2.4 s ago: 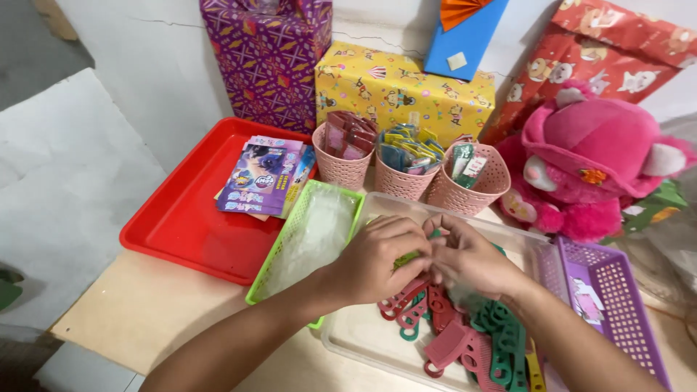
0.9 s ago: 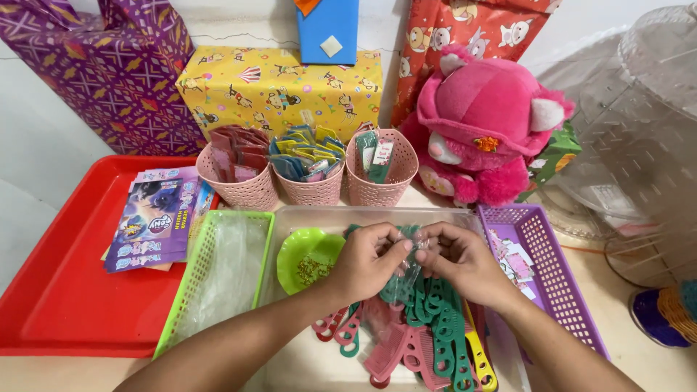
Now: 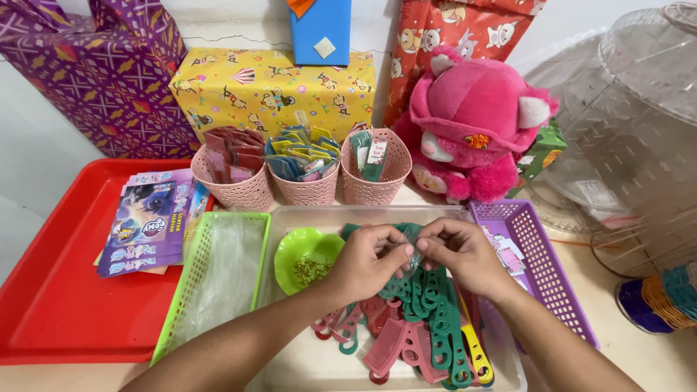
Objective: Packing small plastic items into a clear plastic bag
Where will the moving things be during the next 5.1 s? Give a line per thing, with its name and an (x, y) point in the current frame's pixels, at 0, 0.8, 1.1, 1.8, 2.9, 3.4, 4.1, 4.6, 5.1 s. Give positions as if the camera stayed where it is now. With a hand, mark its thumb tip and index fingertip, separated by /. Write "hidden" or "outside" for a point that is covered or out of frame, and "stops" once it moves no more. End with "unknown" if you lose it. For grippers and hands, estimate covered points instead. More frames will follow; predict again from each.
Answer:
small clear plastic bag: (411, 257) (409, 256) (418, 255) (488, 275) (483, 272) (445, 260) (386, 272) (379, 273) (380, 273)
small pink paper label: hidden hidden hidden hidden hidden (519, 238) (411, 247) (414, 229) (402, 233)
left hand: (411, 249)/(412, 251) (411, 245)/(409, 256) (416, 246)/(419, 250) (502, 249)/(500, 259) (496, 246)/(496, 253) (451, 226)/(453, 233) (385, 260)/(387, 266) (386, 260)/(388, 264) (391, 262)/(391, 264)
right hand: (420, 243)/(416, 241) (417, 251)/(414, 242) (428, 242)/(428, 243) (529, 235)/(525, 229) (509, 244)/(508, 242) (519, 240)/(517, 229) (419, 240)/(408, 233) (424, 226)/(423, 202) (413, 232)/(413, 212)

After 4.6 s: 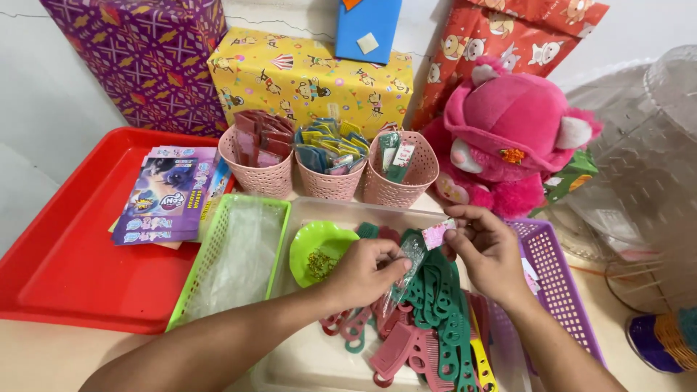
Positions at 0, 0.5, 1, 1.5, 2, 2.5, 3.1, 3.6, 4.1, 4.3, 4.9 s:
small clear plastic bag: (399, 274) (400, 274) (401, 276) (401, 277) (398, 279) (394, 280) (397, 279) (397, 283) (397, 283) (397, 285) (380, 275)
small pink paper label: (438, 234) (426, 237) (416, 248) (409, 254) (406, 256) (405, 261) (403, 263) (401, 262) (400, 263) (401, 264) (393, 252)
left hand: (407, 262)/(408, 266) (412, 265)/(411, 267) (407, 269)/(410, 271) (410, 269)/(409, 277) (410, 264)/(409, 273) (413, 272)/(413, 274) (410, 274)/(413, 282) (411, 266)/(408, 280) (412, 270)/(413, 284) (413, 269)/(413, 283) (401, 255)/(393, 270)
right hand: (449, 232)/(451, 209) (438, 237)/(440, 217) (426, 241)/(430, 226) (421, 245)/(418, 237) (415, 257)/(412, 247) (416, 256)/(416, 252) (415, 258)/(414, 255) (415, 260)/(411, 257) (415, 262)/(411, 259) (417, 261)/(415, 261) (436, 241)/(436, 242)

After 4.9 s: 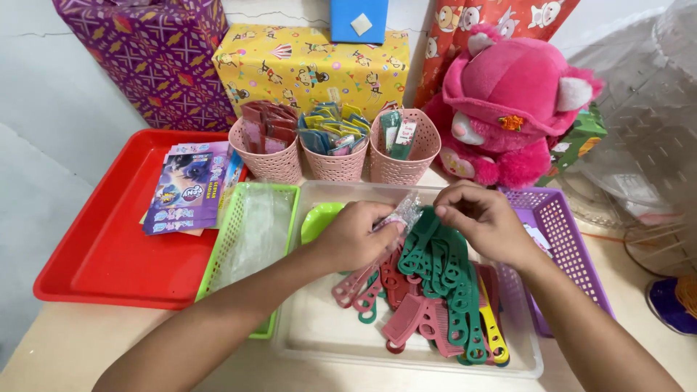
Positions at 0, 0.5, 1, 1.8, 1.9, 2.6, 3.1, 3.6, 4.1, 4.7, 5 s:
small clear plastic bag: (381, 245) (382, 241) (387, 250) (390, 250) (389, 248) (388, 247) (387, 244) (386, 222) (395, 224) (399, 233) (404, 233)
small pink paper label: (392, 223) (395, 207) (401, 218) (399, 216) (398, 216) (396, 215) (394, 220) (386, 201) (396, 214) (400, 217) (404, 221)
green plastic comb: hidden hidden hidden hidden hidden (439, 221) (444, 212) (436, 190) (447, 191) (463, 180) (474, 172)
left hand: (400, 226)/(393, 240) (411, 202)/(408, 215) (412, 222)/(408, 235) (408, 217)/(396, 232) (407, 217)/(396, 233) (405, 215)/(402, 231) (405, 210)/(403, 229) (396, 202)/(394, 215) (414, 204)/(408, 221) (413, 217)/(412, 222) (415, 217)/(414, 224)
right hand: (435, 211)/(435, 212) (411, 238)/(414, 231) (409, 252)/(430, 205) (457, 238)/(437, 198) (458, 235)/(447, 207) (445, 234)/(442, 221) (452, 213)/(444, 206) (451, 191)/(458, 192) (440, 196)/(447, 202) (461, 179)/(460, 193) (468, 176)/(470, 183)

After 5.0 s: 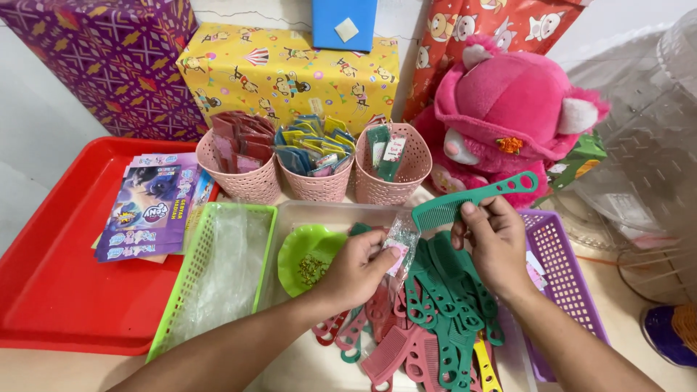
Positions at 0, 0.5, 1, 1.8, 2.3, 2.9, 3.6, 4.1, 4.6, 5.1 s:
green plastic comb: (472, 199) (467, 200) (459, 205) (450, 210) (444, 215) (442, 216) (442, 216) (442, 215) (434, 220) (434, 221)
left hand: (407, 252)/(405, 260) (400, 254)/(405, 256) (404, 255)/(409, 262) (407, 261)/(405, 269) (407, 261)/(408, 265) (407, 266)/(407, 267) stops
right hand: (465, 204)/(466, 211) (461, 209)/(466, 210) (453, 213)/(462, 221) (454, 210)/(458, 222) (441, 217)/(446, 228) (440, 219)/(446, 233) (437, 221)/(445, 234) (436, 222)/(441, 238) (428, 228)/(437, 241) (442, 220)/(483, 166)

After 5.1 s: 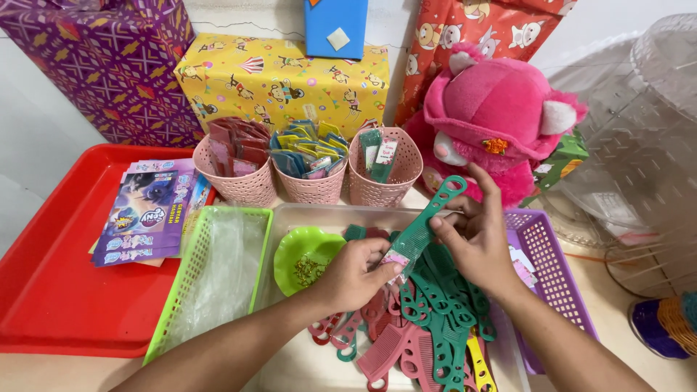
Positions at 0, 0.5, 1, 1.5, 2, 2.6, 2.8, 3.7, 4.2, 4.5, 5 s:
small clear plastic bag: (390, 275) (392, 278) (391, 283) (390, 294) (392, 287) (389, 284) (388, 284) (391, 292) stops
small pink paper label: (394, 262) (396, 264) (395, 268) (400, 268) (399, 265) (390, 260) (391, 261) (396, 268) (399, 278) (395, 285) (387, 300)
green plastic comb: (426, 220) (425, 221) (417, 225) (416, 222) (418, 225) (395, 221) (399, 219) (400, 227) (412, 239) (409, 243) (400, 263)
left hand: (402, 266)/(402, 263) (404, 269)/(406, 265) (408, 269)/(401, 268) (410, 279)/(411, 263) (407, 279)/(411, 262) (398, 266)/(400, 255) (398, 267)/(402, 257) (402, 261)/(410, 255) (408, 269)/(409, 271) stops
right hand: (433, 219)/(471, 167) (426, 229)/(458, 169) (415, 247)/(450, 172) (419, 240)/(452, 171) (431, 223)/(455, 172) (424, 238)/(421, 227) (424, 222)/(424, 214) (417, 232)/(411, 228) (429, 219)/(442, 172) (429, 218)/(431, 189) (427, 221)/(423, 206)

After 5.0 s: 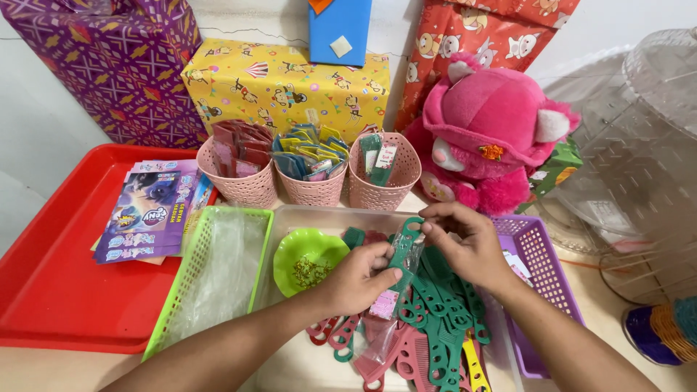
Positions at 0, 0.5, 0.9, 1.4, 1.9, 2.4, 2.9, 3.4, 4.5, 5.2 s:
small clear plastic bag: (388, 299) (382, 302) (390, 298) (391, 283) (409, 259) (401, 238) (400, 236) (403, 256) (399, 279) (397, 283)
small pink paper label: (384, 303) (380, 308) (388, 307) (385, 302) (405, 292) (401, 278) (399, 280) (397, 291) (387, 302) (378, 322)
green plastic comb: (397, 266) (388, 282) (394, 280) (392, 273) (407, 261) (397, 244) (397, 246) (399, 260) (399, 279) (389, 297)
left hand: (405, 272)/(401, 269) (405, 268)/(411, 262) (411, 268)/(418, 261) (407, 239)/(412, 244) (402, 222)/(415, 215) (399, 220)/(410, 209) (396, 220)/(406, 210) (400, 228)/(409, 218) (417, 232)/(422, 233) (423, 256)/(430, 261)
right hand: (425, 226)/(421, 211) (412, 245)/(403, 229) (414, 243)/(417, 248) (435, 228)/(428, 225) (426, 240)/(418, 233) (398, 272)/(415, 271) (405, 279)/(410, 270) (424, 242)/(417, 218) (426, 243)/(420, 238) (418, 260)/(425, 256)

